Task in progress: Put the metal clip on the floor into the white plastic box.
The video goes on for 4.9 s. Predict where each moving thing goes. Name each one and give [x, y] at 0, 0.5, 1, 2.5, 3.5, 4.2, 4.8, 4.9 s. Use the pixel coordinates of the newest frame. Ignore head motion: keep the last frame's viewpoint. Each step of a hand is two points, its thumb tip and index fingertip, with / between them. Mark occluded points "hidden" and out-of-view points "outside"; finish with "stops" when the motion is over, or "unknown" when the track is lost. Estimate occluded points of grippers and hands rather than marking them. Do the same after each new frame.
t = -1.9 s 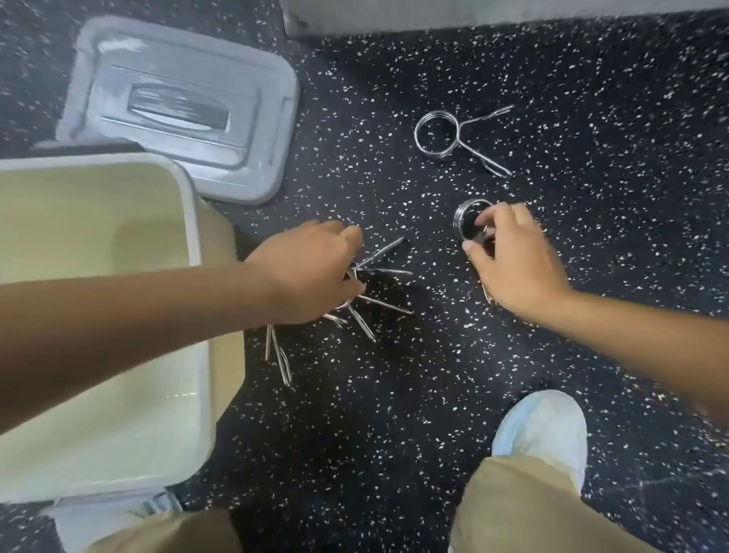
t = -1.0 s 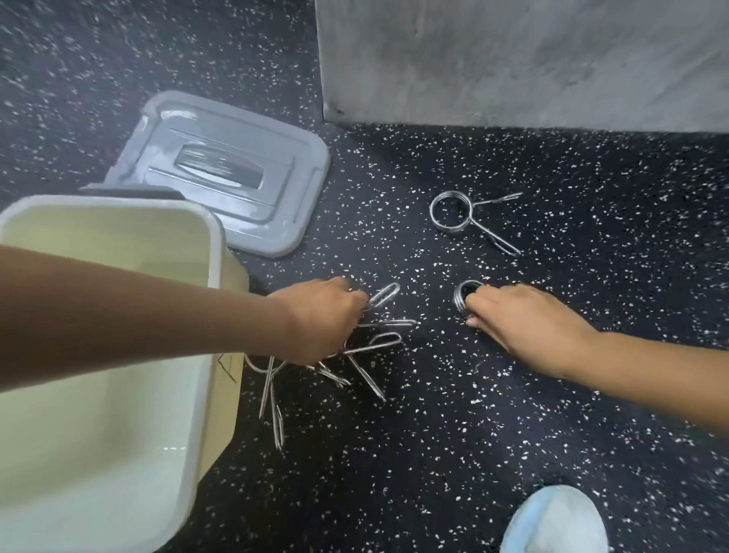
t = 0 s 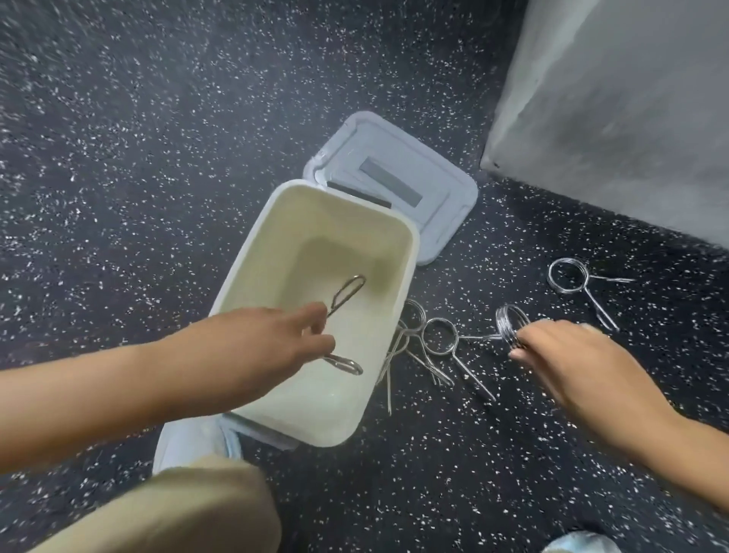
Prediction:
metal spring clip: [336, 319] [323, 354] [305, 370] hidden hidden [296, 369] stops
metal spring clip: [515, 327] [460, 280] [373, 236] [336, 286] stops
metal spring clip: [415, 333] [415, 333] [415, 333] [415, 333] [419, 332] [454, 334] [449, 262] [419, 255]
metal spring clip: [452, 345] [452, 345] [452, 345] [452, 345] [477, 351] [529, 347] [527, 303] [519, 299]
left hand: [300, 362]/[307, 361] [292, 354]/[288, 365] [304, 356]/[297, 345] [415, 379]/[395, 371] [415, 347]/[409, 334] [436, 312]/[440, 322] [420, 235]/[463, 210] [390, 233]/[425, 216]
right hand: [519, 351]/[535, 361] [455, 299]/[470, 311] [358, 226]/[364, 233] [452, 249]/[471, 264] [504, 361]/[482, 354] [550, 352]/[548, 355] [525, 311]/[522, 298] [514, 306]/[513, 294]

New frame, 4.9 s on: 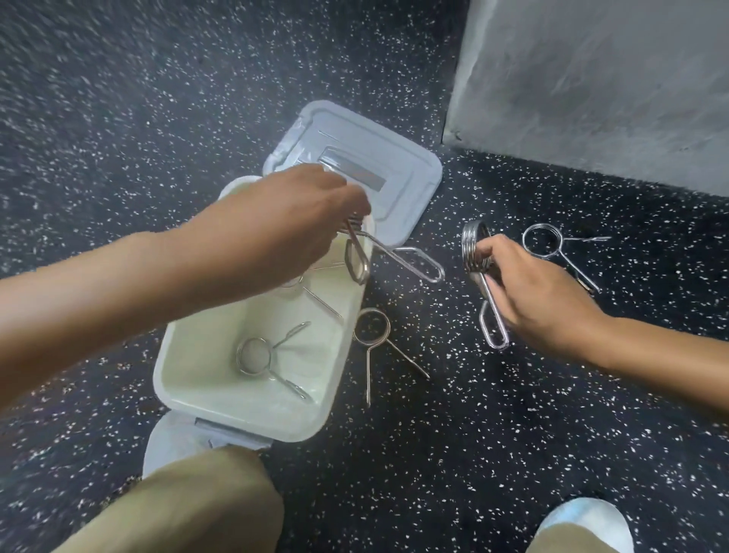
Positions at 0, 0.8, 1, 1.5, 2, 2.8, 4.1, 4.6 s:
metal spring clip: [367, 237] [293, 335] [290, 334] [284, 337] [283, 359] stops
metal spring clip: [480, 270] [413, 250] [391, 236] [269, 249] [291, 275] [294, 281] stops
metal spring clip: [376, 341] [376, 341] [376, 341] [376, 341] [376, 341] [376, 341] [386, 334] [415, 347]
metal spring clip: [558, 244] [558, 244] [558, 244] [558, 244] [558, 244] [558, 244] [545, 244] [533, 253]
left hand: [331, 218]/[365, 197] [247, 328]/[287, 318] [257, 328]/[279, 318] [245, 339]/[268, 326] [250, 350]/[250, 345] [279, 341]/[275, 329] [386, 365]/[383, 343] [395, 329]/[396, 338]
right hand: [476, 278]/[474, 266] [407, 258]/[407, 248] [386, 246]/[382, 229] [294, 240]/[272, 243] [304, 258]/[288, 261] [297, 256]/[290, 257] [549, 259]/[555, 245] [537, 262]/[546, 250]

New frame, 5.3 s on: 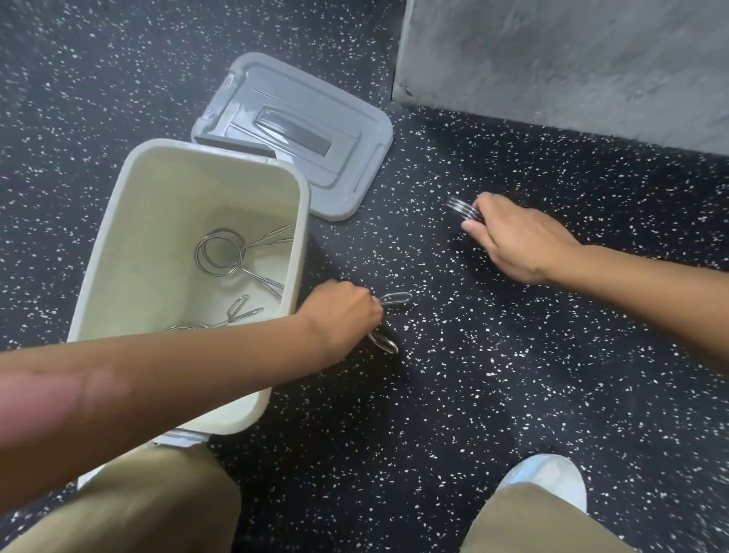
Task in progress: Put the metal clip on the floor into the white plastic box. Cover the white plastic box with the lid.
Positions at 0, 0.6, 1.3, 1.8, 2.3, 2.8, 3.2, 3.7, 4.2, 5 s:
metal spring clip: [378, 316] [338, 248] [181, 318] [216, 341] [217, 336] [188, 339] [188, 339] [188, 339] [188, 339] hidden
metal spring clip: [468, 212] [449, 196] [227, 161] [189, 232] [216, 258] [212, 255] [212, 255] [212, 255] [212, 255] hidden
grey plastic box lid: [293, 132] [293, 132] [293, 132] [293, 132] [293, 132] [293, 132] [282, 124] [282, 113] [284, 20] [162, 302]
left hand: [346, 304]/[357, 307] [309, 263]/[329, 263] [126, 358]/[140, 364] [172, 346]/[187, 365] [172, 342]/[191, 354] [156, 302]/[151, 304] [138, 263]/[145, 268] [112, 244]/[129, 252] [46, 199]/[81, 217] outside
right hand: [467, 220]/[487, 224] [454, 172]/[453, 180] [229, 105]/[247, 139] [174, 198]/[194, 201] [239, 233]/[234, 239] [177, 105]/[198, 111] [288, 136]/[309, 128] [277, 110]/[300, 93] [245, 5]/outside [172, 264]/[212, 286]

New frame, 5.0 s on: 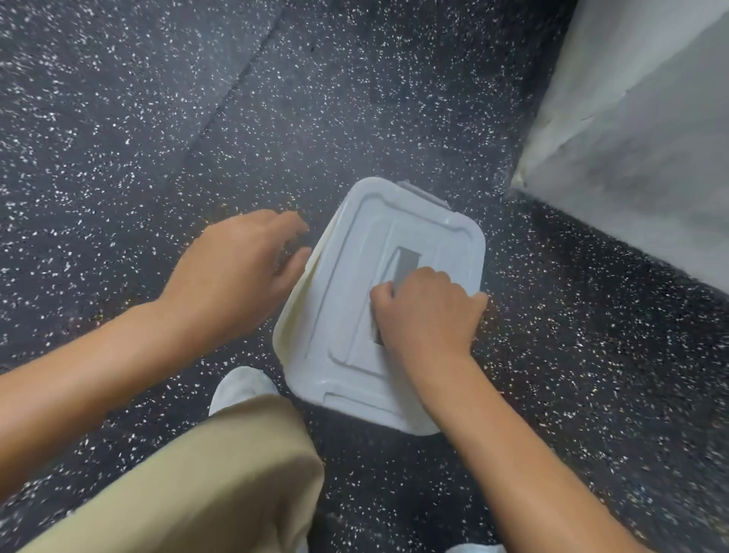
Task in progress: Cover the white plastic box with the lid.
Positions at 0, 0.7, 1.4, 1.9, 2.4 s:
grey plastic box lid: [385, 302] [376, 289] [381, 288] [390, 285] [398, 285]
left hand: [306, 247]/[304, 234] [334, 395]/[350, 296] [312, 392]/[369, 328] [407, 335]/[386, 320] [504, 323]/[481, 315]
right hand: [397, 277]/[413, 300] [406, 228]/[425, 241] [425, 217]/[432, 193] [439, 219]/[444, 196] [506, 322]/[502, 305]

